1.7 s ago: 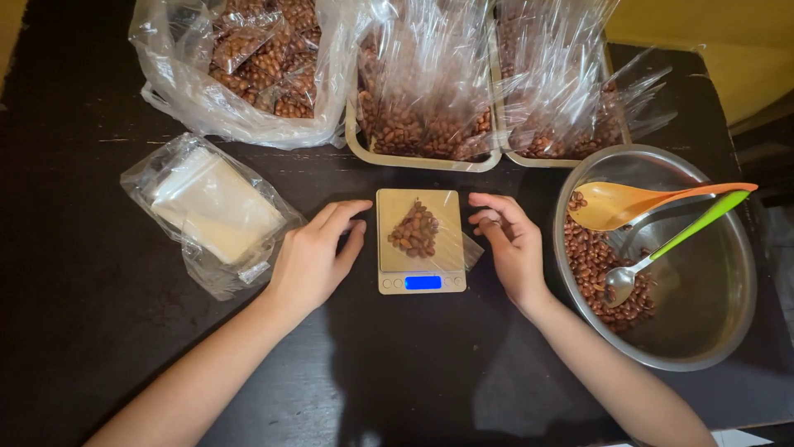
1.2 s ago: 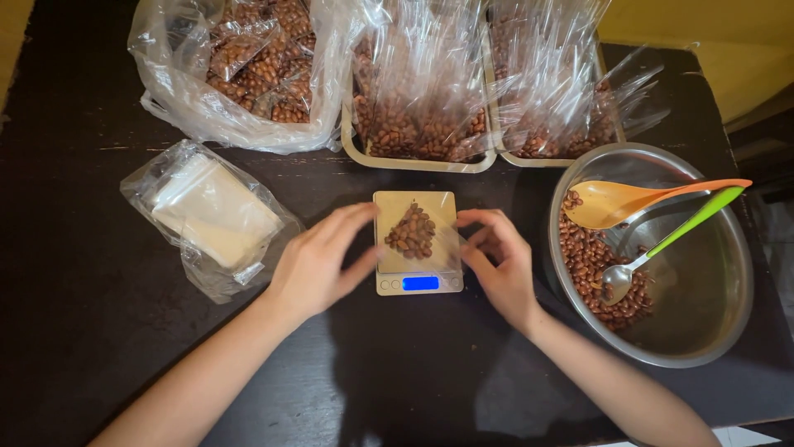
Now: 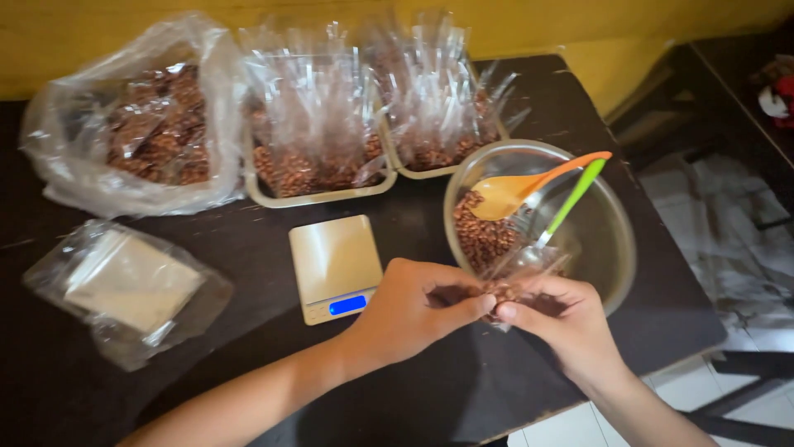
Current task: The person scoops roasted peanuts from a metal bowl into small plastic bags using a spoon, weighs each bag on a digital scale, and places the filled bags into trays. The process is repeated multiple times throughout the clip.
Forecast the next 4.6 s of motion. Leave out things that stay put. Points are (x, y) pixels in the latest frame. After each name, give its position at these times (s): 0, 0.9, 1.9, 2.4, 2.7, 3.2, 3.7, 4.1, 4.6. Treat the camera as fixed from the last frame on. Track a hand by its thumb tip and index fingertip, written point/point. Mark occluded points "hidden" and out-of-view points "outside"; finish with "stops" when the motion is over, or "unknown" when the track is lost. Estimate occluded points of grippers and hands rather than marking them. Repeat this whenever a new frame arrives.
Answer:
small clear plastic peanut bag: (511, 286) (556, 306) (366, 291) (338, 256) (343, 255) (343, 255) (343, 255) (351, 272) (369, 340)
left hand: (491, 302)/(491, 300) (560, 280)/(567, 285) (344, 285)/(331, 289) (304, 273)/(305, 276) (285, 270)/(293, 270) (281, 270)/(289, 270) (281, 266)/(290, 267) (353, 327)/(335, 270) (374, 354)/(379, 334)
right hand: (501, 312)/(501, 298) (561, 287)/(535, 279) (401, 300)/(370, 288) (380, 275)/(353, 266) (410, 256)/(378, 229) (408, 245)/(386, 229) (411, 236)/(392, 224) (386, 282)/(381, 270) (386, 342)/(373, 328)

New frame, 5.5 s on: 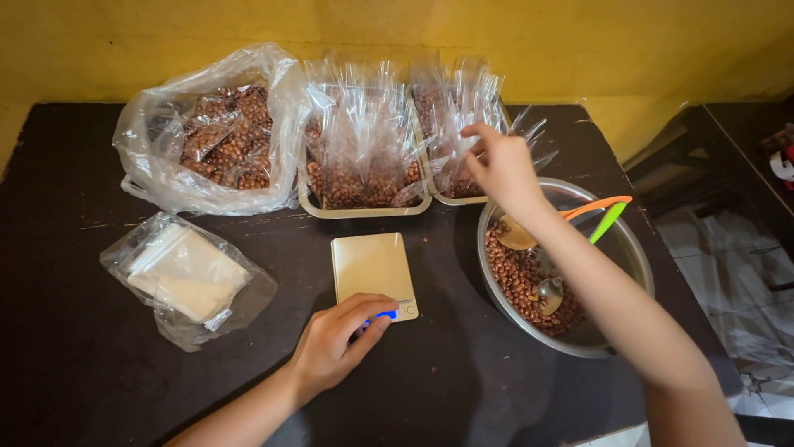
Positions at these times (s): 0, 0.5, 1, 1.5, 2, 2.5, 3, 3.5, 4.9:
small clear plastic peanut bag: hidden hidden hidden hidden (295, 279) (342, 254) (386, 287) (499, 287) (481, 259)
left hand: (386, 321)/(395, 308) (296, 291)/(291, 246) (202, 268)/(203, 268) (202, 268)/(204, 270) (292, 277)/(290, 242) (306, 252)/(317, 251) (371, 298)/(384, 277) (458, 287)/(498, 243) (455, 237)/(472, 230)
right hand: (469, 154)/(460, 136) (370, 216)/(361, 174) (256, 286)/(231, 266) (228, 298)/(243, 285) (304, 236)/(306, 232) (357, 288)/(366, 242) (396, 300)/(388, 283) (495, 324)/(480, 301) (627, 225)/(623, 218)

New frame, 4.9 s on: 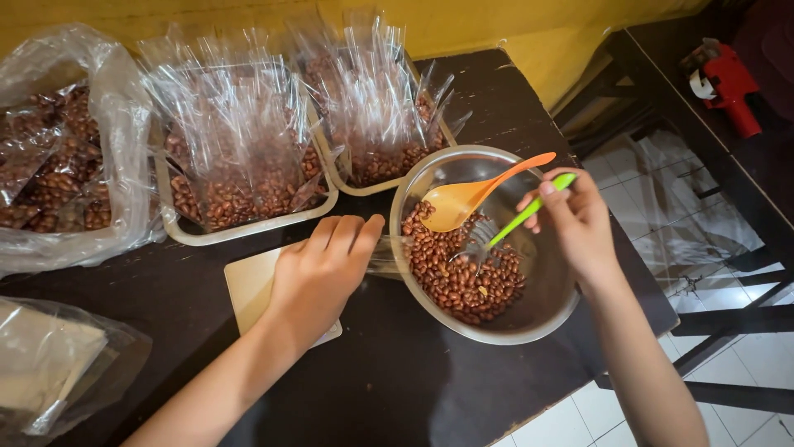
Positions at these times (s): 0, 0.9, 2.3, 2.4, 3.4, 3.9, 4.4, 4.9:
small clear plastic peanut bag: (390, 256) (480, 235) (474, 230) (476, 230) (459, 237) (461, 221) (418, 259) (304, 270)
metal spoon with green handle: (512, 225) (568, 201) (571, 236) (589, 230) (634, 195) (522, 222) (512, 206) (512, 206)
left hand: (358, 235)/(372, 225) (472, 186)/(465, 206) (425, 229)/(459, 213) (423, 229)/(460, 212) (473, 273)/(495, 225) (476, 250)/(497, 176) (441, 306)/(447, 200) (286, 272)/(288, 275)
right hand: (545, 184)/(541, 175) (647, 170)/(644, 175) (631, 196)/(629, 195) (659, 189)/(656, 189) (733, 168)/(740, 171) (566, 181)/(590, 161) (409, 258)/(412, 237) (337, 279)/(317, 268)

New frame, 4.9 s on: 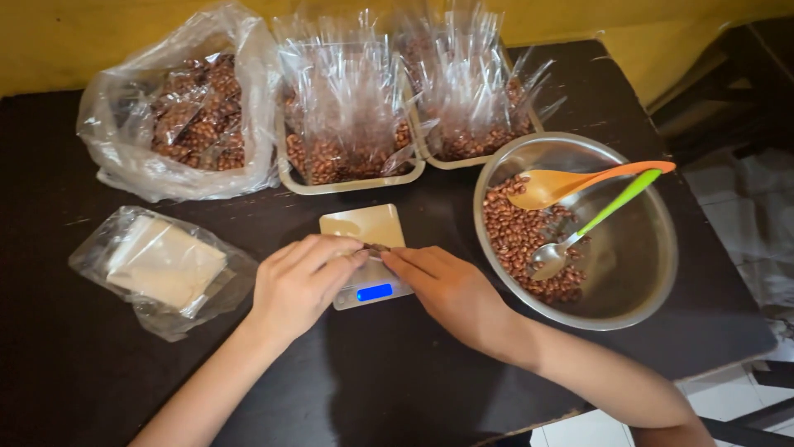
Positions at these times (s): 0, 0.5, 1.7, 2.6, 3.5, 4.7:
small clear plastic peanut bag: (375, 261) (360, 247) (357, 248) (359, 171) hidden hidden
left hand: (358, 260)/(359, 264) (330, 254)/(333, 250) (312, 251)/(318, 262) (313, 242)/(326, 249) (194, 245)/(198, 249) (305, 229)/(314, 227)
right hand: (404, 274)/(388, 260) (406, 262)/(382, 248) (399, 269)/(380, 266) (370, 171)/(373, 159) (251, 281)/(224, 270) (336, 249)/(332, 225)

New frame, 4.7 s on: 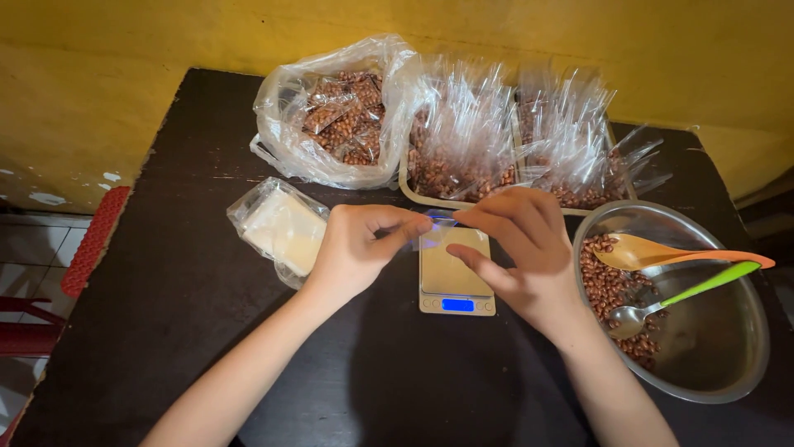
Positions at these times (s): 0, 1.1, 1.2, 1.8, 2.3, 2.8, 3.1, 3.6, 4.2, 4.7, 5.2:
small clear plastic peanut bag: (433, 233) (465, 277) (477, 285) (554, 277) (621, 234) (606, 246) (597, 276) (642, 291) (622, 288) (622, 292) (619, 295)
metal spoon with green handle: (681, 297) (681, 297) (681, 297) (659, 302) (785, 303) (677, 300) (752, 312) outside outside (686, 322) outside
left hand: (428, 216)/(431, 217) (451, 296)/(460, 252) (449, 298)/(467, 261) (536, 265)/(545, 258) (609, 234)/(621, 219) (585, 235)/(590, 229) (560, 235)/(584, 238) (609, 237)/(615, 256) (628, 301)/(640, 282) (601, 261)/(619, 257) (570, 256)/(616, 252)
right hand: (454, 238)/(460, 216) (477, 299)/(468, 298) (505, 309)/(483, 305) (711, 265)/(737, 300) outside (746, 277)/(729, 269) outside outside outside (740, 305)/(735, 295) outside

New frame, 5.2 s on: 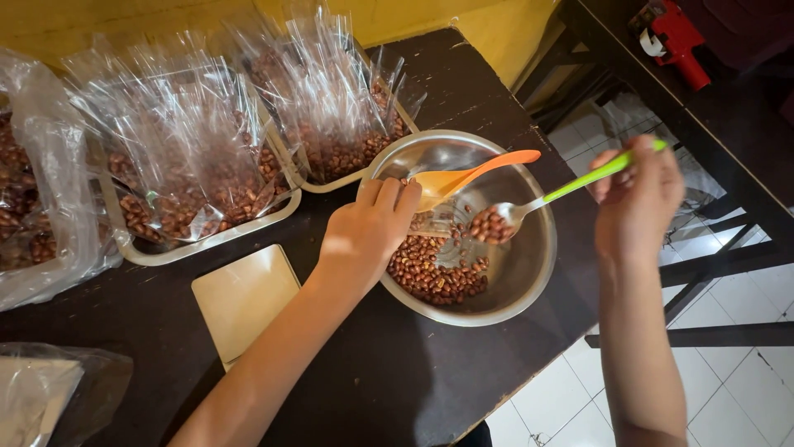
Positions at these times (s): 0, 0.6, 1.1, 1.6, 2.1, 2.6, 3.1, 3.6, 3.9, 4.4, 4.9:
small clear plastic peanut bag: (428, 226) (432, 231) (417, 226) (414, 225) (358, 265) (270, 301) (238, 287) (243, 287) (243, 287) (243, 287) (262, 312)
metal spoon with green handle: (564, 190) (526, 203) (519, 196) (477, 194) stops
left hand: (377, 208)/(406, 188) (448, 247)/(453, 219) (445, 250)/(445, 220) (439, 249)/(441, 197) (406, 306)/(385, 204) (240, 317)/(246, 321) (206, 303)/(209, 309) (187, 300)/(192, 303) (190, 301)/(191, 307) (212, 326)/(217, 341) (283, 327)/(264, 294)
right hand: (642, 138)/(629, 153) (625, 195)/(615, 179) (568, 139)/(577, 129) (543, 139)/(556, 122) (370, 257)/(371, 248) (303, 308)/(285, 309) (293, 282)/(272, 282) (318, 263)/(287, 252) (315, 266)/(286, 256) (296, 298)/(277, 301) (299, 317)/(278, 306)

